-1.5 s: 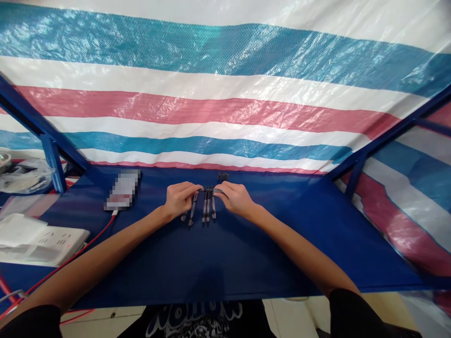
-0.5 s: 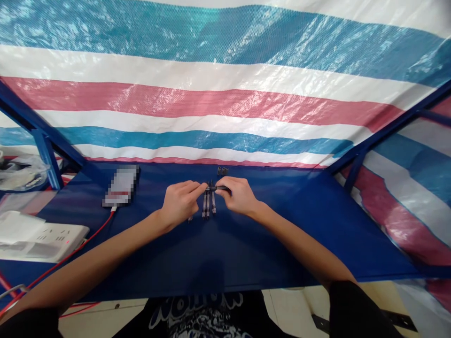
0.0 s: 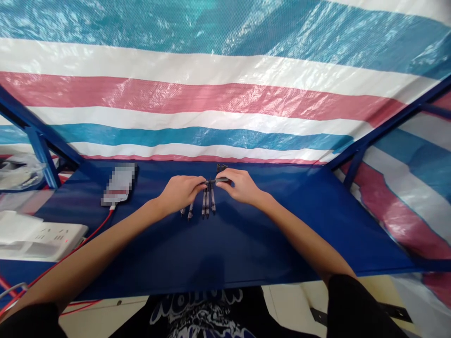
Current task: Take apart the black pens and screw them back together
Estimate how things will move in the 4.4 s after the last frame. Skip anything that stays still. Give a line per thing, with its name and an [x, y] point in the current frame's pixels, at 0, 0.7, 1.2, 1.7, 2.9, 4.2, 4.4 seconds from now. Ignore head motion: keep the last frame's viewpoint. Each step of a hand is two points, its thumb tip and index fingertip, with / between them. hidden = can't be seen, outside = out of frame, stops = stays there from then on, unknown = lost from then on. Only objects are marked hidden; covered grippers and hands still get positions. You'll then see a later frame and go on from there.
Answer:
black pen: [211, 181] [210, 191] [209, 193] [207, 189] [208, 183] stops
left hand: [204, 184]/[204, 185] [201, 192]/[202, 197] [202, 194]/[202, 200] [202, 189]/[205, 194] [199, 185]/[200, 188] [206, 185]/[206, 188] [206, 184]/[204, 187]
right hand: [218, 181]/[217, 181] [216, 192]/[215, 194] [214, 194]/[213, 197] [213, 192]/[208, 189] [214, 181]/[214, 183] [213, 184]/[213, 187] [212, 182]/[210, 184]

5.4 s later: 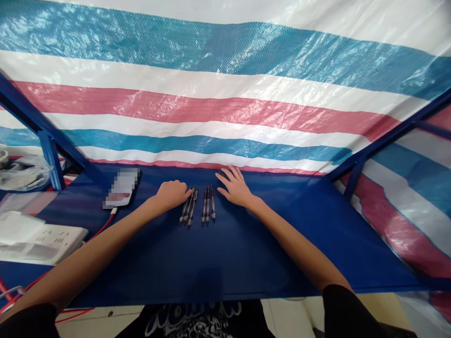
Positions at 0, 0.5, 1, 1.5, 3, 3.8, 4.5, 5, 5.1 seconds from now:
black pen: [204, 207] [204, 207] [205, 208] hidden [209, 184] stops
left hand: [193, 189]/[183, 195] [207, 201]/[200, 205] [208, 203]/[200, 208] [203, 198]/[197, 203] [193, 184]/[201, 183] stops
right hand: [219, 187]/[216, 174] [218, 189]/[214, 175] [219, 187]/[216, 174] [220, 184]/[218, 182] [226, 186]/[224, 182] [224, 186]/[223, 181] [222, 187]/[221, 186] stops

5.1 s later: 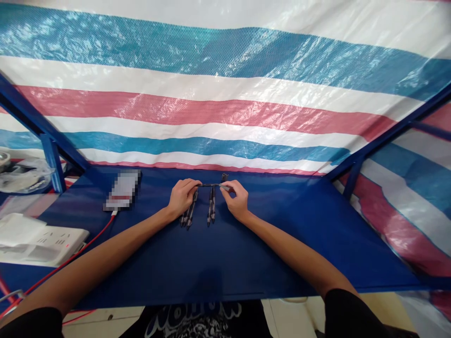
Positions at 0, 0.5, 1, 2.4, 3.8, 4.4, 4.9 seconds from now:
right hand: [223, 187]/[222, 186] [223, 184]/[221, 183] [219, 188]/[223, 180] [221, 179]/[209, 183] [222, 184]/[221, 187] stops

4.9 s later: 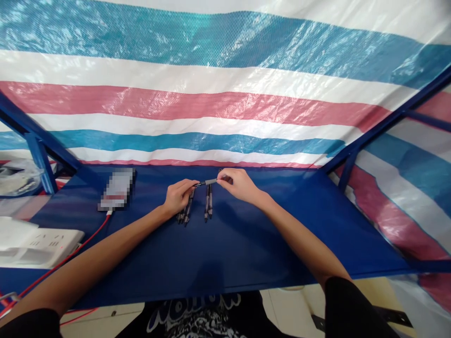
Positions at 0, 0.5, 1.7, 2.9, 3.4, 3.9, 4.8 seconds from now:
black pen: [209, 182] [209, 183] [207, 181] [211, 192] [211, 193] [209, 186] [210, 186]
left hand: [193, 186]/[200, 183] [193, 186]/[200, 184] [192, 186]/[201, 183] [195, 190]/[205, 190] [198, 191]/[205, 192] [195, 183]/[201, 185] [195, 184]/[201, 184]
right hand: [219, 180]/[218, 182] [221, 181]/[218, 184] [215, 185]/[212, 177] [213, 193]/[215, 195] [210, 194]/[214, 196] [213, 187]/[213, 189] [209, 188]/[210, 189]

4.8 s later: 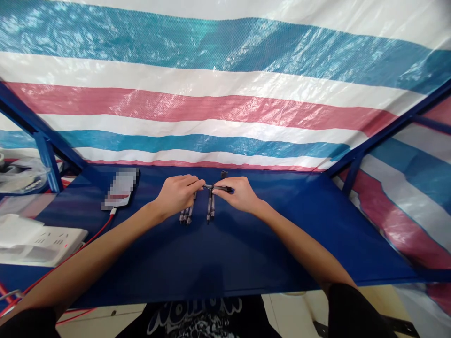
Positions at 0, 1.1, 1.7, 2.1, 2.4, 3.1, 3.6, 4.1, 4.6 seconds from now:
black pen: [183, 211] [183, 211] [183, 211] [183, 211] [183, 211] [183, 211] [185, 206] [192, 205] [191, 206]
black pen: [214, 188] [211, 185] [210, 181] [211, 182] [210, 187] [180, 202] [181, 207] [188, 207] [188, 207]
left hand: [198, 185]/[204, 186] [193, 183]/[199, 184] [191, 179]/[196, 178] [194, 181]/[198, 181] [202, 190]/[203, 187] [188, 192]/[180, 195] [193, 191]/[181, 197] [196, 192]/[185, 199] [201, 184]/[193, 197]
right hand: [213, 190]/[213, 191] [214, 188]/[212, 191] [220, 183]/[219, 184] [218, 186]/[217, 186] [217, 186]/[215, 188] [216, 191]/[214, 187] [211, 196]/[208, 188] [208, 203]/[207, 197] [214, 196]/[212, 193]

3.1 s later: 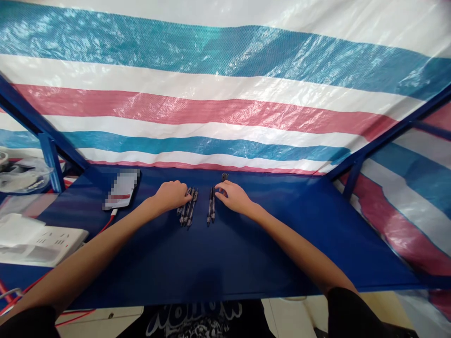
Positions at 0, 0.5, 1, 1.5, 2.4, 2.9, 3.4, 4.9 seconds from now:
black pen: [181, 204] [182, 209] [189, 209] stops
black pen: [209, 207] [209, 207] [213, 207] [216, 204] [198, 174] [201, 179] [204, 179] [205, 180]
small dark pen cap: [224, 177] [224, 177] [224, 177] [224, 177] hidden hidden hidden [223, 188]
left hand: [189, 194]/[182, 196] [194, 192]/[182, 199] [197, 194]/[186, 200] [202, 186]/[194, 199] [193, 181]/[197, 181] stops
right hand: [217, 193]/[215, 189] [212, 198]/[209, 190] [209, 205]/[208, 199] [215, 198]/[213, 195] [225, 180]/[221, 171] [223, 185]/[220, 175] [224, 183]/[221, 174] [226, 184]/[225, 182]

